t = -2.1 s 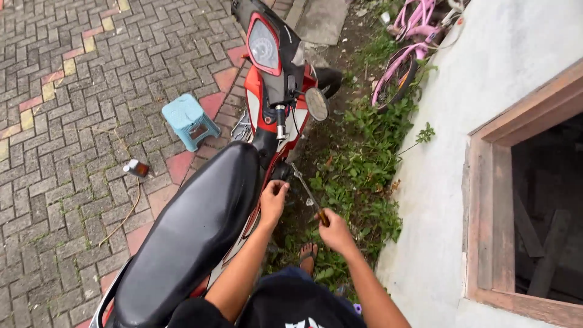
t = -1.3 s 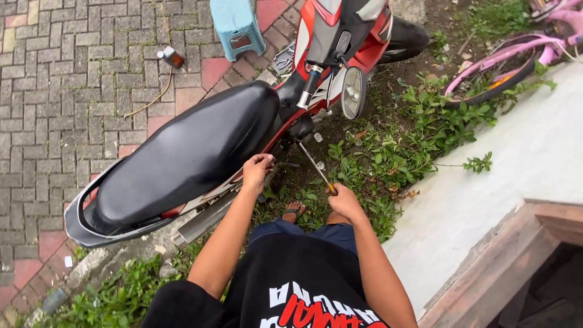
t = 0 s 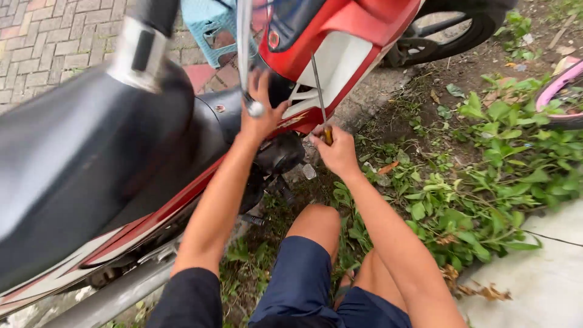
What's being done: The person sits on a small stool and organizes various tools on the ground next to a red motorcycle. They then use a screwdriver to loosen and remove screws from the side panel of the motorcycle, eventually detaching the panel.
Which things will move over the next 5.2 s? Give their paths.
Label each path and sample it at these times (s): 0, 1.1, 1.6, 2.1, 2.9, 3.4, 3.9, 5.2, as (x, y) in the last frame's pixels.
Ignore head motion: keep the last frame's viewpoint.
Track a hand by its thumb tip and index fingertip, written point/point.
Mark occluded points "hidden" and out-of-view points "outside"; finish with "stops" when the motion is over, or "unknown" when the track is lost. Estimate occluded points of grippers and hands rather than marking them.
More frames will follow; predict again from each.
yellow-handled screwdriver: (322, 102) (300, 67) (291, 72) (300, 71) (287, 73) (316, 111) (319, 122) (316, 131)
left hand: (288, 101)/(269, 68) (290, 97)/(265, 60) (287, 97)/(262, 59) (288, 96)/(265, 60) (283, 93)/(265, 60) (288, 92)/(266, 63) (287, 91)/(266, 62) (280, 91)/(252, 61)
right hand: (313, 139)/(317, 134) (288, 93)/(292, 96) (290, 95)/(292, 93) (289, 93)/(294, 95) (283, 97)/(295, 108) (329, 133)/(328, 121) (336, 142)/(334, 130) (323, 144)/(322, 146)

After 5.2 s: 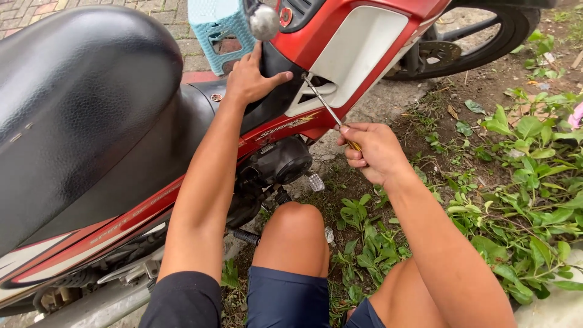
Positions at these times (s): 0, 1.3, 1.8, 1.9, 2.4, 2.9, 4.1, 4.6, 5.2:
left hand: (289, 73)/(258, 40) (291, 101)/(256, 46) (291, 99)/(256, 46) (292, 99)/(255, 45) (292, 99)/(256, 46) (292, 99)/(255, 46) (293, 98)/(256, 46) (293, 98)/(256, 46) (298, 104)/(276, 67)
right hand: (342, 132)/(340, 135) (344, 128)/(356, 122) (331, 127)/(350, 113) (329, 144)/(351, 117) (345, 129)/(350, 121) (337, 125)/(348, 124) (337, 139)/(350, 118) (335, 132)/(348, 122) (344, 131)/(351, 119)

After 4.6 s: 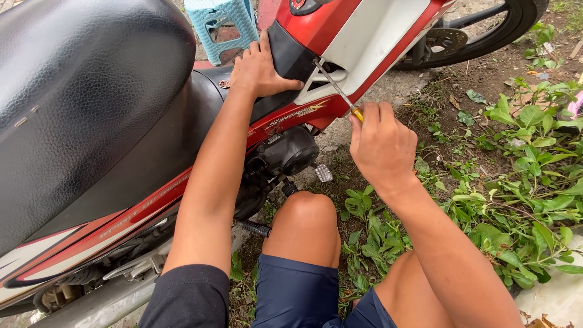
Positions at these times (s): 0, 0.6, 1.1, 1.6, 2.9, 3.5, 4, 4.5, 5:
left hand: (303, 84)/(264, 29) (308, 91)/(287, 51) (312, 104)/(288, 61) (311, 103)/(289, 62) (310, 107)/(290, 61) (311, 108)/(289, 62) (312, 112)/(290, 61) (306, 108)/(289, 60) (306, 110)/(290, 61)
right hand: (353, 117)/(366, 107) (361, 117)/(369, 104) (364, 118)/(374, 111) (359, 118)/(371, 112) (354, 116)/(367, 113) (354, 111)/(367, 109) (351, 125)/(364, 126) (359, 117)/(368, 108) (364, 120)/(366, 108)

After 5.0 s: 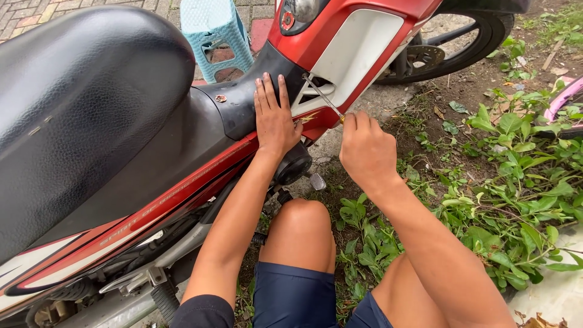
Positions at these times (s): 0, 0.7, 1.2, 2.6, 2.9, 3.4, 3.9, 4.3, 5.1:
yellow-handled screwdriver: (330, 103) (324, 103) (331, 110) (330, 106) (328, 109) (336, 114) stops
left hand: (298, 123)/(280, 77) (298, 124)/(281, 77) (300, 126)/(281, 78) (299, 127)/(283, 79) (306, 115)/(286, 82) (324, 104)/(335, 100) (321, 104)/(331, 101) (323, 101)/(334, 101) (324, 102)/(337, 103)
right hand: (350, 128)/(352, 117) (339, 132)/(340, 116) (338, 131)/(344, 117) (339, 122)/(332, 111) (341, 122)/(331, 125) (344, 120)/(339, 133) (343, 129)/(354, 126) (348, 125)/(351, 127) (350, 133)/(354, 132)

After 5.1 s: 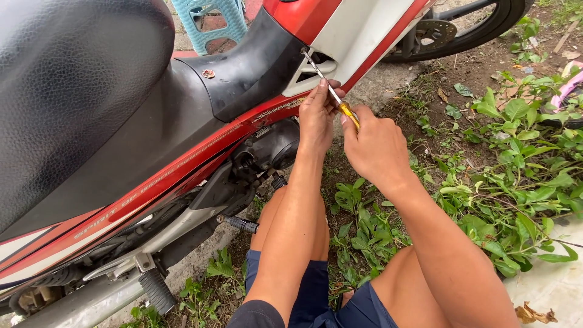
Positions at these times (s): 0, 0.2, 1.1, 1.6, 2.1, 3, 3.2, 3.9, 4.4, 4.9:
yellow-handled screwdriver: (334, 94) (348, 98) (364, 90) (349, 92) (352, 92) (404, 103) (411, 104) (416, 102) stops
left hand: (323, 80)/(338, 83) (333, 85)/(348, 89) (343, 97)/(352, 98) (342, 97)/(350, 96) (337, 98)/(342, 94) (341, 66)/(318, 52) (339, 74)/(321, 57) (322, 68)/(320, 69) (321, 65)/(322, 71) (327, 78)/(319, 54)
right hand: (351, 118)/(356, 116) (369, 117)/(373, 116) (380, 112)/(388, 109) (369, 112)/(374, 108) (371, 114)/(377, 109) (419, 116)/(431, 116) (424, 118)/(437, 117) (430, 118)/(444, 118) stops

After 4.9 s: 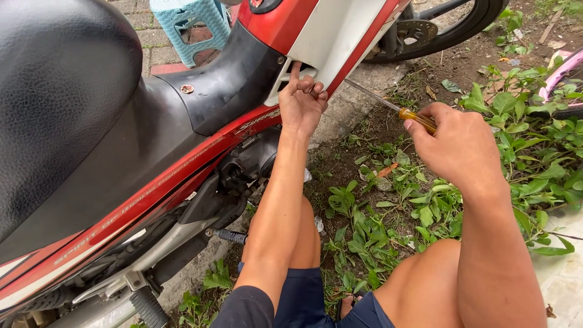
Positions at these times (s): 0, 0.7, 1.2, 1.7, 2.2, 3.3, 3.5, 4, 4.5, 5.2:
yellow-handled screwdriver: (394, 108) (393, 108) (398, 107) (462, 85) (403, 42) (409, 45) (405, 41) (406, 37) hidden hidden
left hand: (307, 85)/(299, 61) (306, 86)/(298, 60) (304, 87)/(302, 71) (333, 99)/(330, 91) (306, 110)/(305, 96) (310, 110)/(310, 97) (307, 110)/(307, 98) (305, 108)/(305, 96) (302, 114)/(303, 101) (313, 120)/(315, 108)
right hand: (408, 121)/(422, 120) (407, 120)/(420, 120) (412, 119)/(427, 121) (421, 106)/(429, 101) (343, 52)/(357, 61) (347, 61)/(363, 78) (346, 60)/(361, 77) (349, 59)/(362, 78) outside outside

